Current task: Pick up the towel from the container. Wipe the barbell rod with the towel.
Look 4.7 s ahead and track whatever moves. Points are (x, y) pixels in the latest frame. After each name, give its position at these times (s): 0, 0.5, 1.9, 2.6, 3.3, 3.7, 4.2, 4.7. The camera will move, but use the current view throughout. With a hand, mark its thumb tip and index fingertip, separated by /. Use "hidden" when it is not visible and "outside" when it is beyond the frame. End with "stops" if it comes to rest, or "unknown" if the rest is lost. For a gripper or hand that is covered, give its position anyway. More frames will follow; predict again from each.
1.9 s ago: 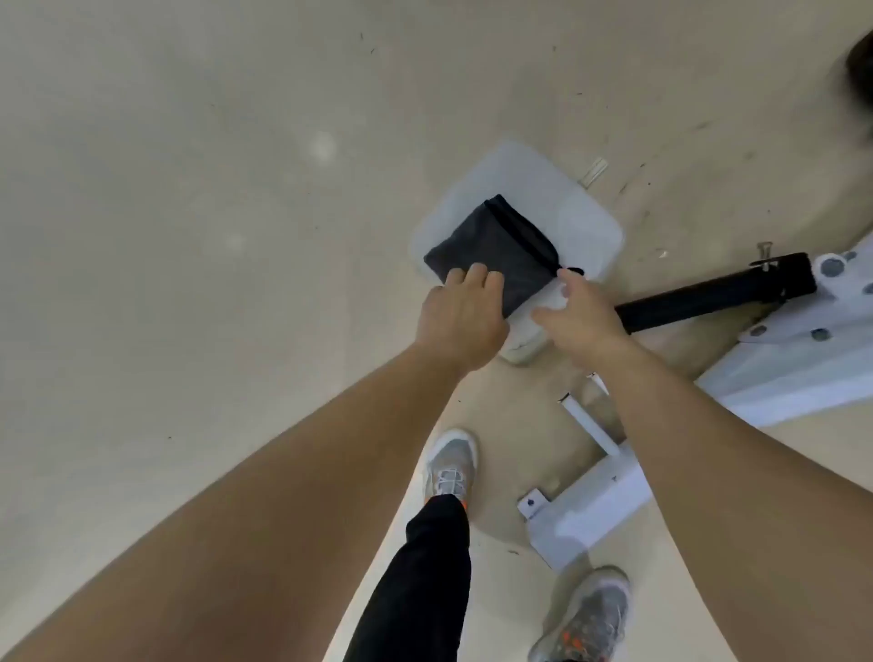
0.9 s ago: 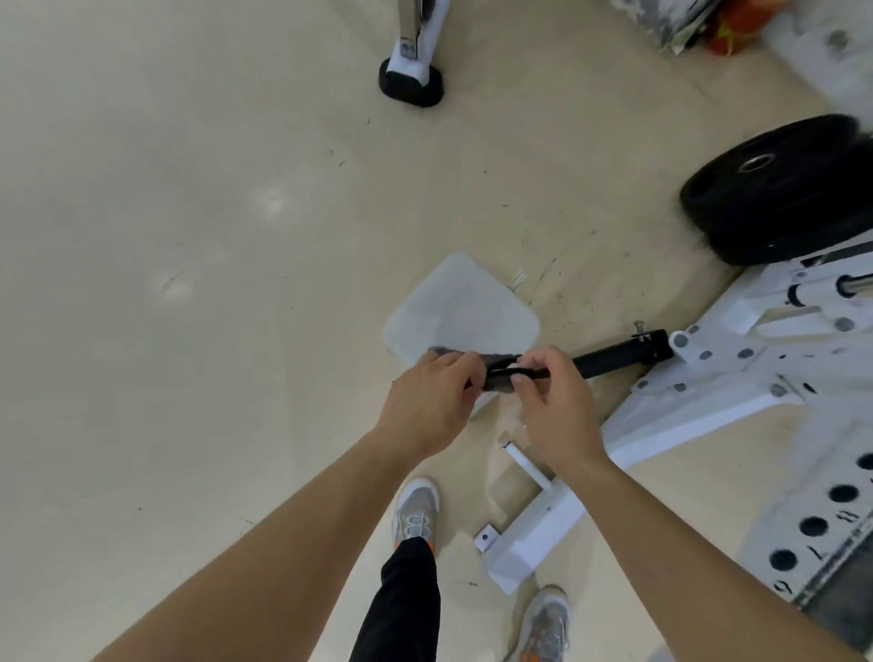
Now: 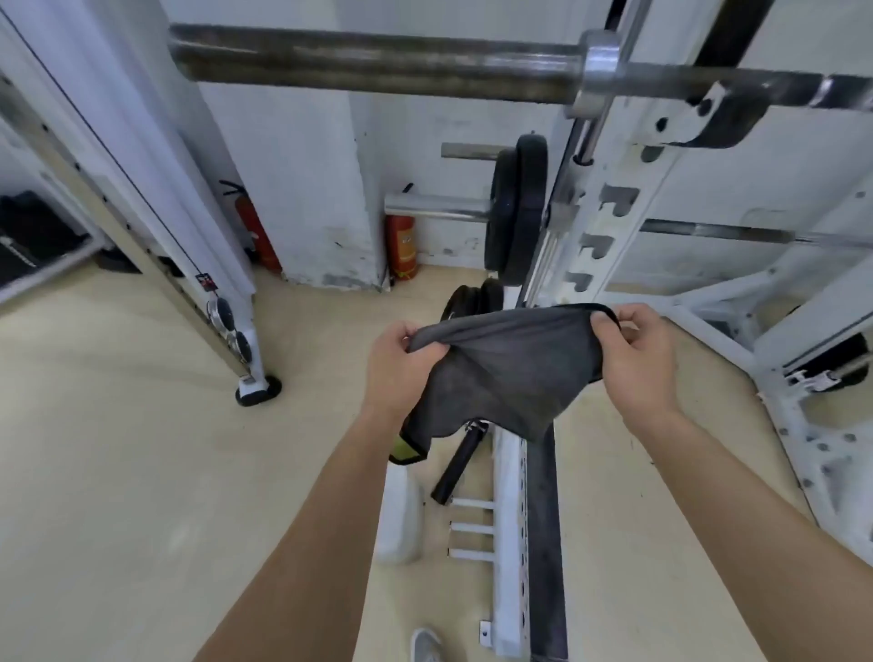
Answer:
gray and green towel: (507, 366) outside outside outside outside outside outside outside
left hand: (440, 347)/(431, 354) outside outside outside outside outside outside outside
right hand: (599, 308)/(599, 319) outside outside outside outside outside outside outside

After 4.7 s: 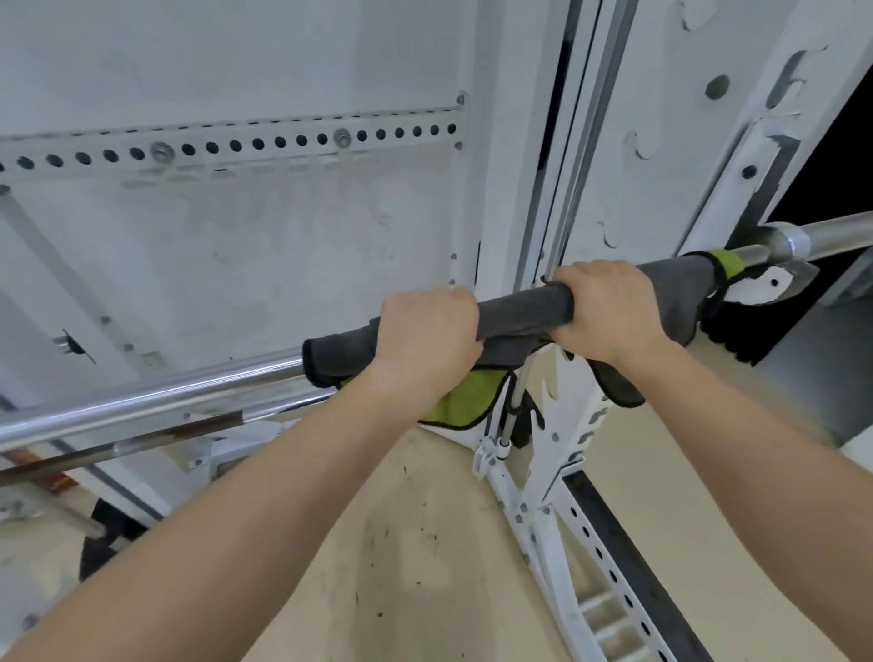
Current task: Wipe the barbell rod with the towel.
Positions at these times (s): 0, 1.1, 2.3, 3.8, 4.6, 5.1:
gray and green towel: (511, 325) outside outside outside outside outside
left hand: (464, 318)/(448, 316) outside outside outside outside outside
right hand: (555, 321)/(565, 303) outside outside outside outside outside

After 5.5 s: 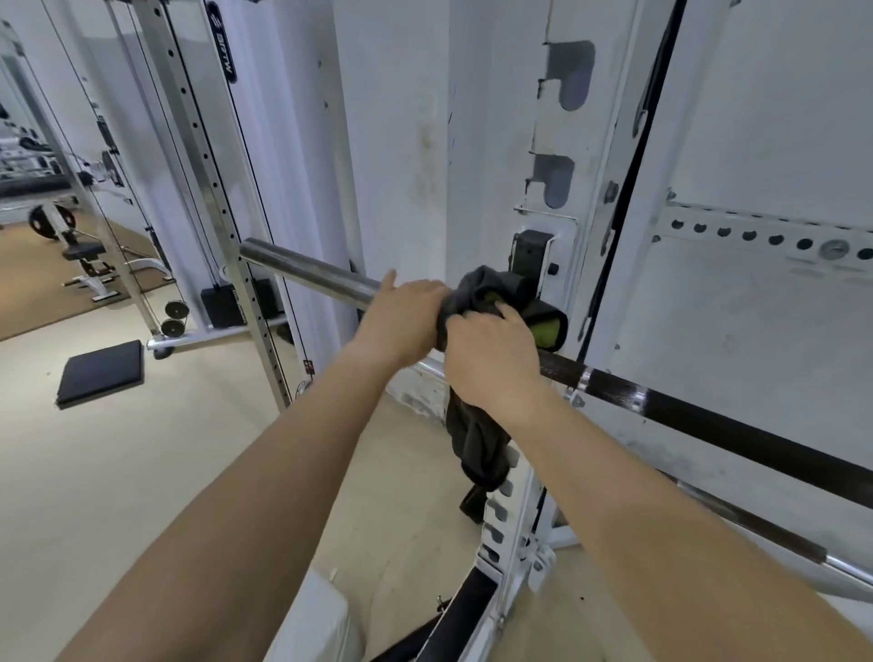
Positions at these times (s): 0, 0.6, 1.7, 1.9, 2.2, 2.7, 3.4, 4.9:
gray and green towel: (484, 307) (555, 389) outside hidden hidden hidden hidden hidden
left hand: (430, 311)/(446, 301) (537, 364)/(563, 346) outside unknown
right hand: (462, 338)/(455, 342) (616, 360)/(605, 357) outside unknown

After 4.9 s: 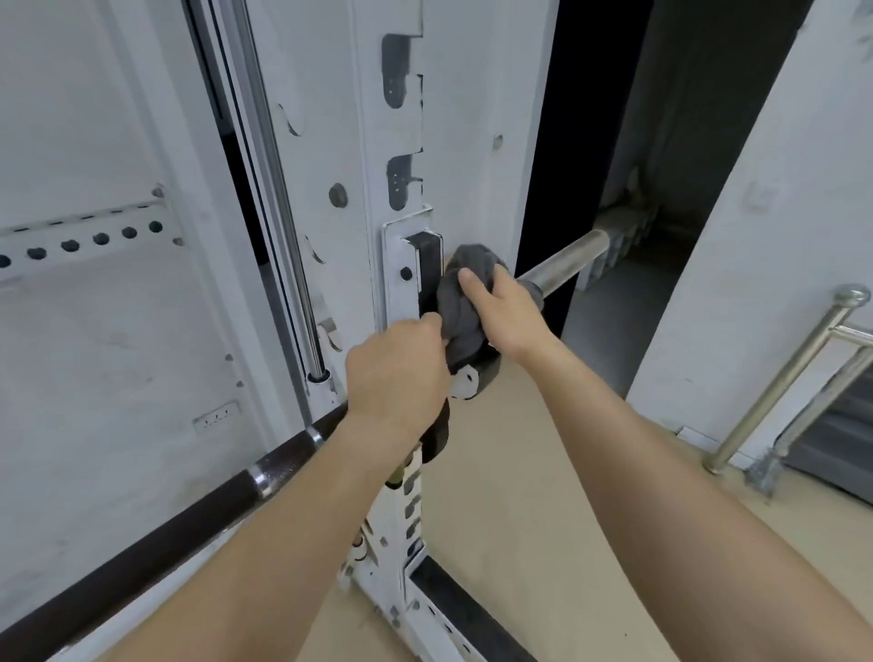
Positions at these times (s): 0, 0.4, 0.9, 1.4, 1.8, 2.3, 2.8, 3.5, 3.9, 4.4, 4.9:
gray and green towel: (461, 321) (534, 285) (550, 334) (535, 297) (523, 316) (557, 292) (519, 319) (579, 271) (592, 252) (569, 268) (554, 269)
left hand: (433, 336)/(426, 343) (503, 180)/(483, 197) (508, 280)/(483, 284) (506, 269)/(500, 264) (501, 266)/(492, 295) (564, 261)/(517, 286) (511, 290)/(493, 312) (557, 246)/(559, 267) (577, 231)/(586, 249) (542, 242)/(541, 265) (549, 257)/(537, 276)
right hand: (457, 270)/(465, 282) (591, 219)/(564, 251) (591, 315)/(579, 317) (577, 276)/(577, 249) (520, 287)/(503, 281) (559, 274)/(544, 255) (520, 283)/(506, 287) (581, 246)/(566, 242) (564, 234)/(584, 242) (583, 239)/(578, 250) (552, 234)/(534, 246)

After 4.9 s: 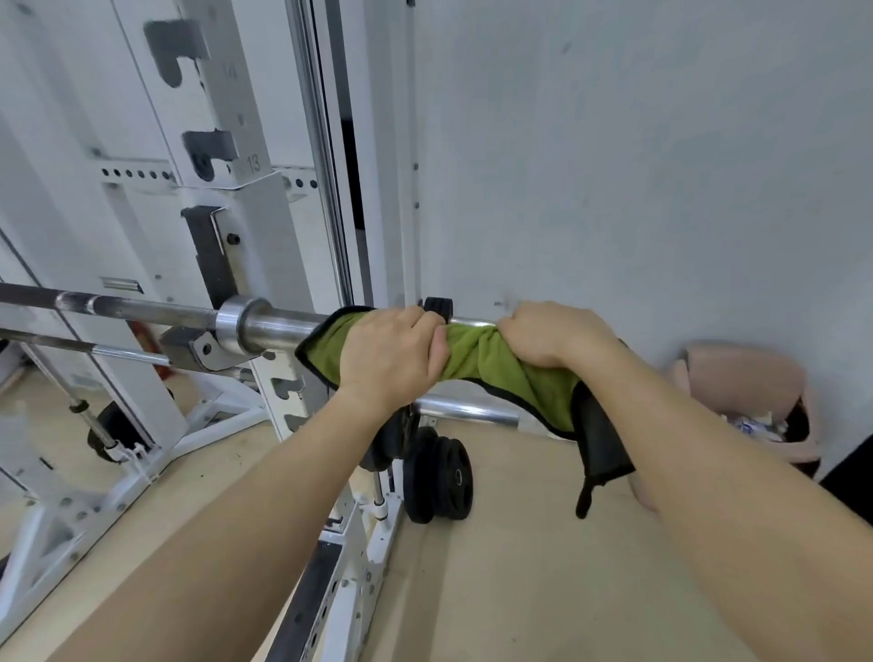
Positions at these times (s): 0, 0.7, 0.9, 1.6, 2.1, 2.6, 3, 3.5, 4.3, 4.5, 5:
gray and green towel: (477, 355) (397, 344) (375, 337) (352, 338) (395, 347) (482, 355) (502, 358) (390, 338) (428, 356) (473, 364) (582, 392)
left hand: (432, 324)/(423, 342) (394, 299)/(365, 329) (341, 304)/(330, 331) (322, 302)/(316, 332) (359, 309)/(351, 340) (442, 326)/(430, 342) (477, 339)/(459, 356) (351, 314)/(348, 332) (387, 314)/(370, 343) (447, 304)/(432, 329) (564, 333)/(539, 358)
right hand: (504, 308)/(512, 320) (429, 335)/(443, 356) (418, 309)/(429, 335) (364, 295)/(379, 327) (428, 303)/(447, 336) (526, 311)/(542, 341) (543, 322)/(548, 340) (435, 307)/(443, 333) (461, 310)/(474, 333) (513, 352)/(521, 343) (616, 365)/(579, 377)

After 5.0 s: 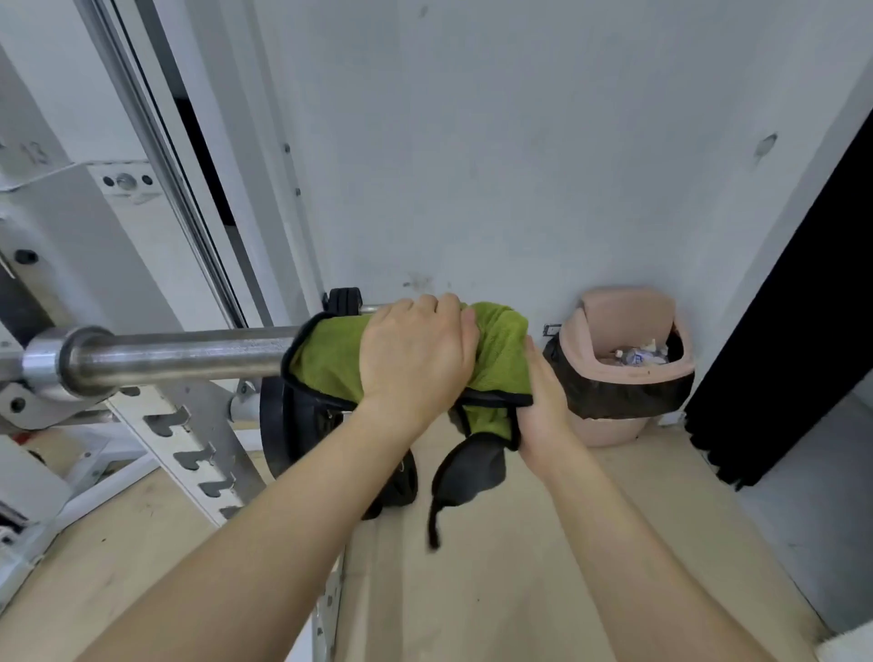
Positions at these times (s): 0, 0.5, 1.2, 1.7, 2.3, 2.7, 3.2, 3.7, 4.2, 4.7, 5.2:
gray and green towel: (484, 362) (484, 356) (504, 362) (512, 361) (504, 344) (503, 367) (500, 362) (503, 364) (509, 372) (442, 348) (229, 359)
left hand: (456, 305)/(437, 335) (458, 304)/(437, 330) (500, 315)/(459, 326) (508, 315)/(472, 323) (538, 342)/(484, 325) (493, 348)/(474, 316) (492, 346)/(473, 317) (495, 345)/(474, 321) (501, 340)/(473, 317) (406, 321)/(405, 315) (188, 308)/(185, 334)
right hand: (510, 328)/(480, 347) (510, 319)/(509, 318) (519, 341)/(512, 333) (513, 333)/(513, 330) (525, 342)/(514, 329) (514, 331)/(511, 324) (521, 334)/(507, 329) (519, 340)/(512, 343) (520, 342)/(514, 345) (503, 283)/(495, 280) (224, 310)/(227, 310)

